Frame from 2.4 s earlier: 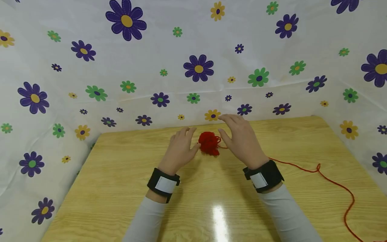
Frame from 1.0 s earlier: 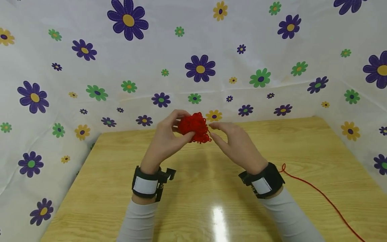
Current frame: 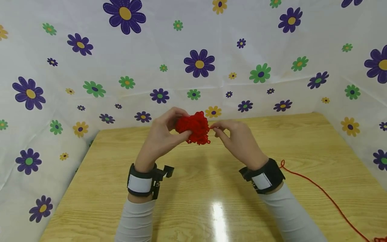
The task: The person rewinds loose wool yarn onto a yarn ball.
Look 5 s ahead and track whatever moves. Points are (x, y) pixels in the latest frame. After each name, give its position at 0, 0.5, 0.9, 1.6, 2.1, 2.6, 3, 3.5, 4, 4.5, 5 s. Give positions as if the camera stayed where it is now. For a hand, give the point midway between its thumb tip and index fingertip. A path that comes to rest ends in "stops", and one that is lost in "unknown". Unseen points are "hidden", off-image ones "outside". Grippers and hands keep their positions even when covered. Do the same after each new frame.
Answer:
red yarn ball: (193, 127) (197, 135) (201, 131) (210, 136) (197, 119) (202, 131) (203, 137) (203, 138) (206, 146) (185, 120) (192, 118)
left hand: (184, 124) (185, 128) (185, 127) (199, 135) (188, 120) (199, 127) (204, 133) (205, 140) (204, 146) (184, 117) (189, 113)
right hand: (206, 129) (205, 129) (202, 132) (208, 143) (196, 144) (201, 146) (204, 143) (205, 141) (212, 130) (199, 137) (194, 147)

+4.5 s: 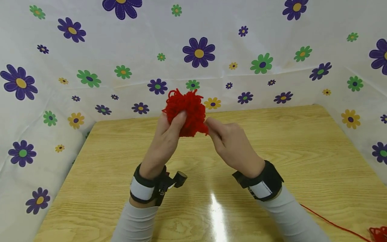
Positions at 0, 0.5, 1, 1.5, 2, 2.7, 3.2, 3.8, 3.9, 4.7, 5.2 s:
red yarn ball: (185, 113) (192, 110) (208, 121) (214, 144) (211, 143) (197, 122) (187, 109) (197, 112) (198, 115) (188, 112) (199, 116)
left hand: (183, 110) (189, 106) (200, 118) (211, 140) (206, 136) (191, 117) (179, 104) (189, 107) (191, 109) (182, 105) (193, 108)
right hand: (199, 130) (194, 141) (210, 137) (216, 130) (219, 123) (215, 121) (195, 137) (197, 142) (205, 137) (203, 146) (201, 150)

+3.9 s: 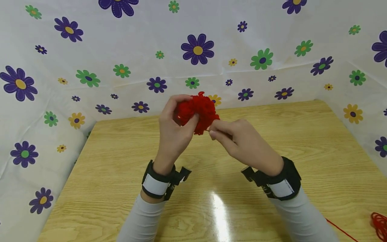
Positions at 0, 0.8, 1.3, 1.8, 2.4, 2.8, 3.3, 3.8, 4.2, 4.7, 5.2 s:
red yarn ball: (197, 113) (187, 110) (198, 114) (207, 121) (209, 130) (218, 145) (204, 128) (197, 112) (188, 111) (205, 115) (202, 116)
loose tangle of red yarn: (380, 226) (380, 226) (380, 226) (380, 226) (380, 226) (380, 226) (379, 229) (373, 228) (368, 227) stops
left hand: (190, 107) (181, 104) (192, 107) (204, 114) (210, 135) (215, 147) (202, 125) (191, 108) (183, 104) (203, 112) (201, 118)
right hand: (204, 136) (202, 145) (200, 149) (207, 137) (214, 135) (223, 125) (214, 120) (198, 124) (189, 140) (197, 146) (205, 146)

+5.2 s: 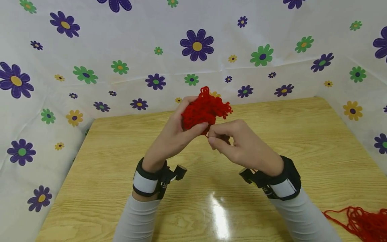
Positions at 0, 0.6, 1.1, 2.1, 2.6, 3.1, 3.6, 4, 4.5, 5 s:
red yarn ball: (202, 113) (216, 138) (214, 128) (198, 116) (193, 109) (202, 112) (209, 127) (210, 137) (211, 142) (206, 128)
loose tangle of red yarn: (368, 224) (361, 218) (351, 215) (344, 213) (325, 206) (312, 201) (302, 202) (288, 199) (280, 194) (279, 194)
left hand: (200, 115) (210, 137) (208, 129) (200, 114) (193, 106) (200, 114) (209, 130) (208, 141) (208, 144) (196, 127)
right hand: (205, 143) (219, 122) (217, 115) (205, 123) (193, 136) (205, 137) (217, 122) (217, 120) (219, 117) (217, 116)

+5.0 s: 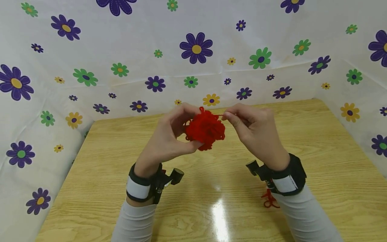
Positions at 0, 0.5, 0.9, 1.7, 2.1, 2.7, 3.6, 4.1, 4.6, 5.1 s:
red yarn ball: (205, 129) (194, 116) (193, 108) (197, 113) (207, 128) (213, 135) (196, 108) (196, 108) (201, 121) (208, 142)
loose tangle of red yarn: (278, 194) (267, 189) (261, 187) (258, 185) stops
left hand: (196, 129) (190, 111) (187, 106) (198, 114) (208, 131) (207, 133) (188, 106) (196, 108) (201, 122) (206, 143)
right hand: (217, 117) (209, 122) (201, 133) (211, 135) (223, 119) (211, 121) (197, 138) (204, 137) (213, 127) (213, 127)

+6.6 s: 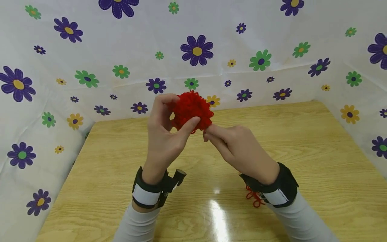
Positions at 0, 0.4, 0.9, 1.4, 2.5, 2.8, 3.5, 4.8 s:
red yarn ball: (192, 112) (195, 112) (201, 124) (209, 143) (209, 143) (206, 136) (194, 118) (195, 114)
loose tangle of red yarn: (257, 189) (242, 182) (235, 177) stops
left hand: (185, 111) (193, 112) (202, 126) (208, 144) (207, 142) (205, 136) (192, 113) (188, 107)
right hand: (199, 138) (201, 140) (213, 135) (214, 130) (217, 125) (213, 129) (199, 137) (198, 143)

